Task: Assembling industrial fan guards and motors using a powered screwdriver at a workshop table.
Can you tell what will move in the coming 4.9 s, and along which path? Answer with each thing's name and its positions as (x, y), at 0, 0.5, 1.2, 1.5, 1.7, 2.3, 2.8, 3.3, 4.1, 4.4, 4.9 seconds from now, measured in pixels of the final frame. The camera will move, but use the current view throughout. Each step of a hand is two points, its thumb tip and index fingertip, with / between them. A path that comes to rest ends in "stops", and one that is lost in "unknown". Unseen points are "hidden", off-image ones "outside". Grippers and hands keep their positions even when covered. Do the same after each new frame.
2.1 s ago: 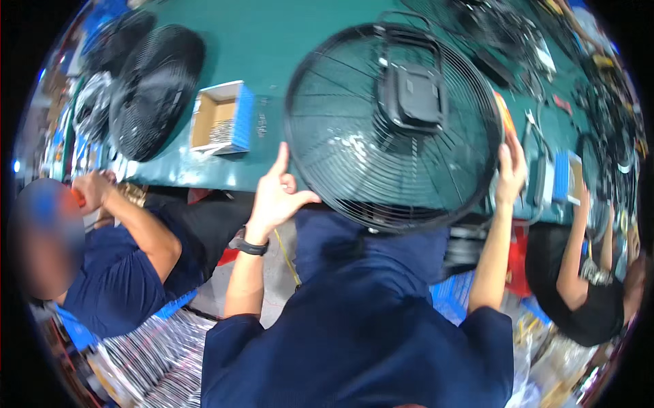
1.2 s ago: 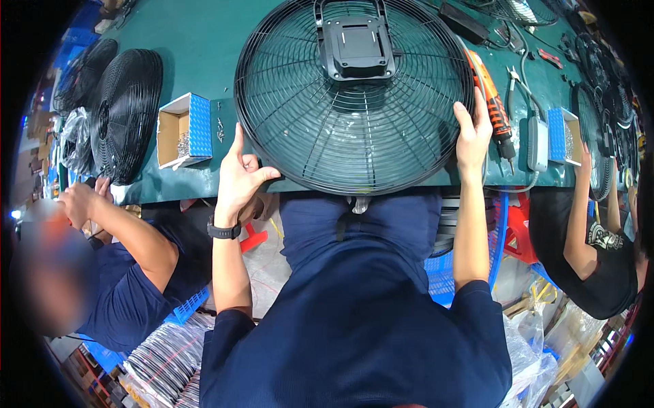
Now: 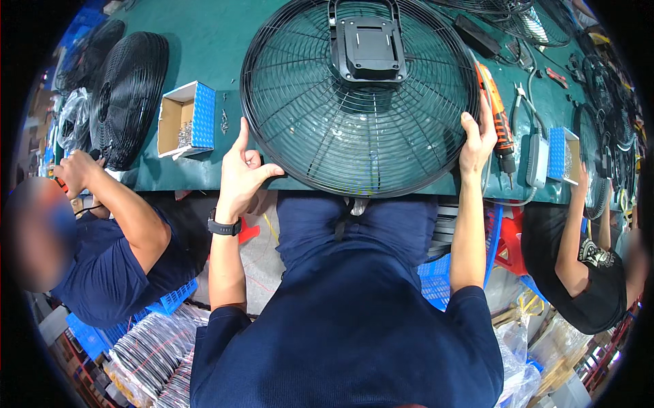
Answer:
orange electric screwdriver: (497, 114) (497, 114) (497, 114) (496, 105) (531, 114) (569, 317) (546, 328) (507, 324) (463, 311) (448, 313) (421, 294)
handful of small silver screws: hidden hidden hidden hidden hidden hidden hidden hidden (356, 239) (359, 237) (370, 222)
left hand: (278, 169)/(242, 121) (279, 172)/(242, 122) (273, 168)/(245, 128) (238, 180)/(248, 157) (247, 180)/(253, 160) (342, 204)/(354, 201) (339, 202)/(345, 203) (363, 208)/(378, 206) (364, 219)/(378, 229) (367, 221)/(381, 223) (375, 199)/(383, 211)
right hand: (465, 115)/(483, 94) (465, 119)/(484, 97) (490, 117)/(498, 106) (480, 110)/(502, 102) (504, 119)/(522, 112) (515, 293)/(553, 270) (490, 310)/(526, 285) (496, 329)/(531, 290) (486, 328)/(519, 278) (448, 328)/(492, 292) (416, 288)/(457, 257)

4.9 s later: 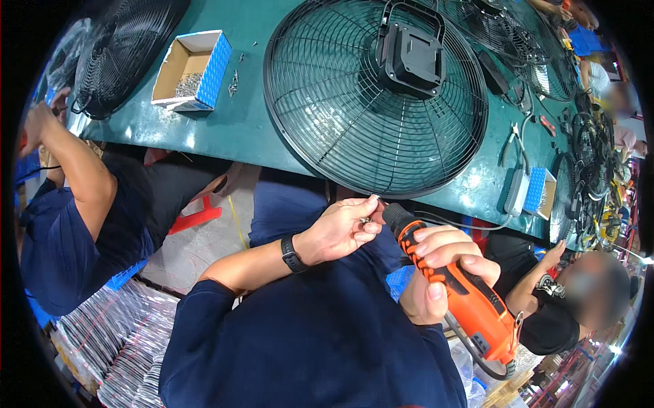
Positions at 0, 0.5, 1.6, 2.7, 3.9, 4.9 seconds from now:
orange electric screwdriver: (457, 286) (455, 247) (489, 173) (501, 266) (493, 243) (502, 265)
left hand: (373, 198)/(379, 211) (362, 191)/(377, 205) (274, 158)/(282, 147) (309, 202)/(320, 196) (372, 210)/(379, 216) (375, 209)/(383, 224)
right hand: (429, 285)/(476, 257) (427, 240)/(465, 207) (490, 163)/(488, 146) (499, 272)/(510, 246) (474, 245)/(500, 211) (504, 279)/(527, 238)

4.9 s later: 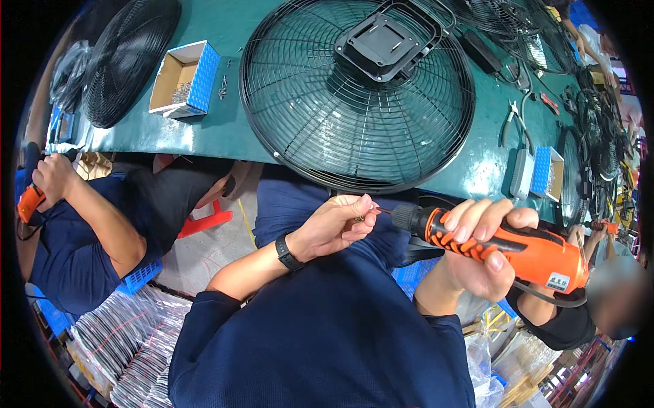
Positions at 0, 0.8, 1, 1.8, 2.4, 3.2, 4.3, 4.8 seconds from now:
orange electric screwdriver: (495, 245) (492, 270) (495, 280) (479, 227) (455, 241) (476, 162) (470, 168) (461, 159)
left hand: (367, 198)/(377, 212) (355, 199)/(366, 203) (378, 211)/(389, 215) (378, 197)/(385, 212) (367, 196)/(379, 207) (229, 144)/(236, 130) (228, 114)/(226, 105) (235, 115)/(235, 104)
right hand: (499, 261)/(524, 213) (453, 274)/(481, 243) (464, 283)/(496, 252) (435, 226)/(466, 181) (399, 240)/(426, 203) (478, 155)/(474, 135) (471, 169)/(463, 132) (459, 159)/(455, 130)

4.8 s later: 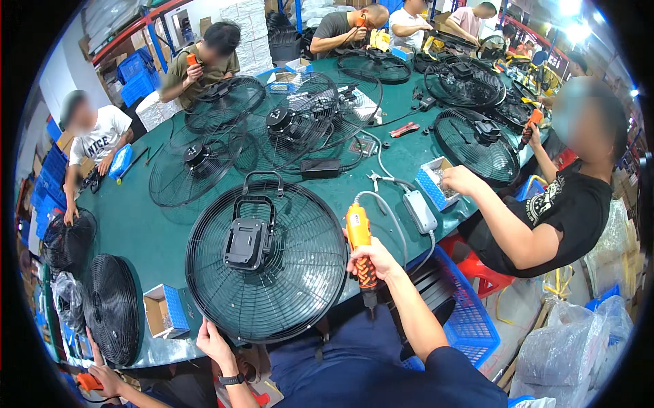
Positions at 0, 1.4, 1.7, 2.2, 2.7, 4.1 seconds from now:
black round fan guard with motor and bracket: (267, 261) (272, 267) (272, 264) (272, 264) (273, 260) (278, 252)
orange electric screwdriver: (362, 253) (381, 252) (380, 252) (377, 251) (382, 247) (394, 235)
left hand: (209, 324)/(206, 317) (202, 314)/(200, 307) (205, 312)/(202, 303) (210, 322)/(205, 314) (214, 310)/(205, 300) (227, 310)/(214, 299)
right hand: (356, 257)/(344, 238) (379, 254)/(358, 244) (380, 249)/(363, 233) (376, 249)/(359, 233) (381, 239)/(366, 224) (392, 223)/(380, 212)

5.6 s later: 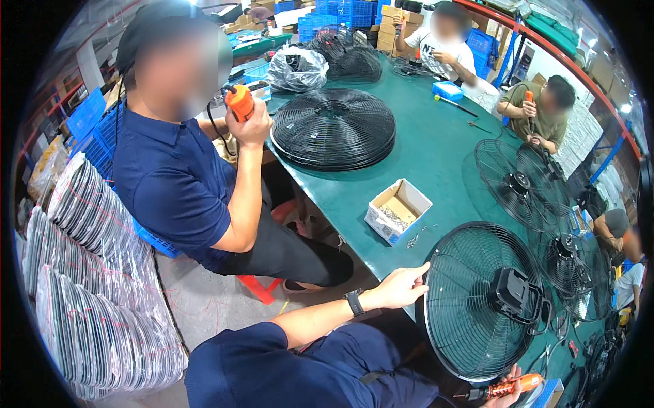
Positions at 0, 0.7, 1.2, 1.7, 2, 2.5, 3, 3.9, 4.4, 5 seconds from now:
black round fan guard with motor and bracket: (482, 301) (484, 302) (484, 303) (491, 305) (497, 309) (499, 310) (501, 313) (492, 305) (490, 306) (500, 312)
left hand: (424, 289)/(429, 263) (426, 289)/(431, 263) (426, 289)/(430, 262) (416, 286)/(420, 262) (410, 281)/(417, 257) (406, 276)/(412, 253) (406, 274)/(412, 254) (414, 280)/(416, 259) (414, 280)/(416, 260) (406, 273)/(411, 254)

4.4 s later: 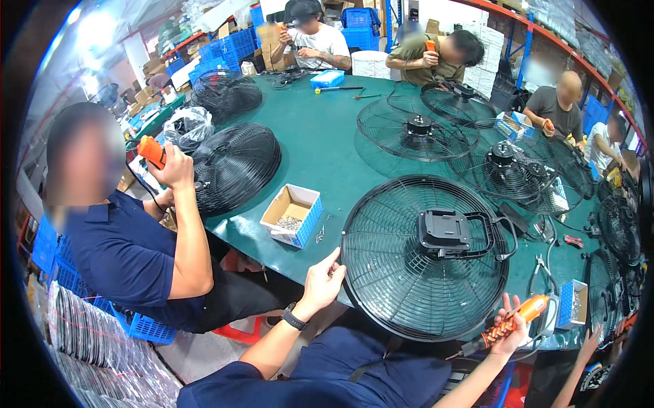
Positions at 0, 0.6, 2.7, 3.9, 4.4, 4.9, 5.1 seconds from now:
black round fan guard with motor and bracket: (425, 258) (444, 258) (442, 256) (437, 254) (440, 260) stops
left hand: (343, 268)/(338, 249) (334, 265)/(331, 245) (333, 264)/(331, 246) (336, 267)/(332, 247) (365, 277)/(384, 269) outside outside

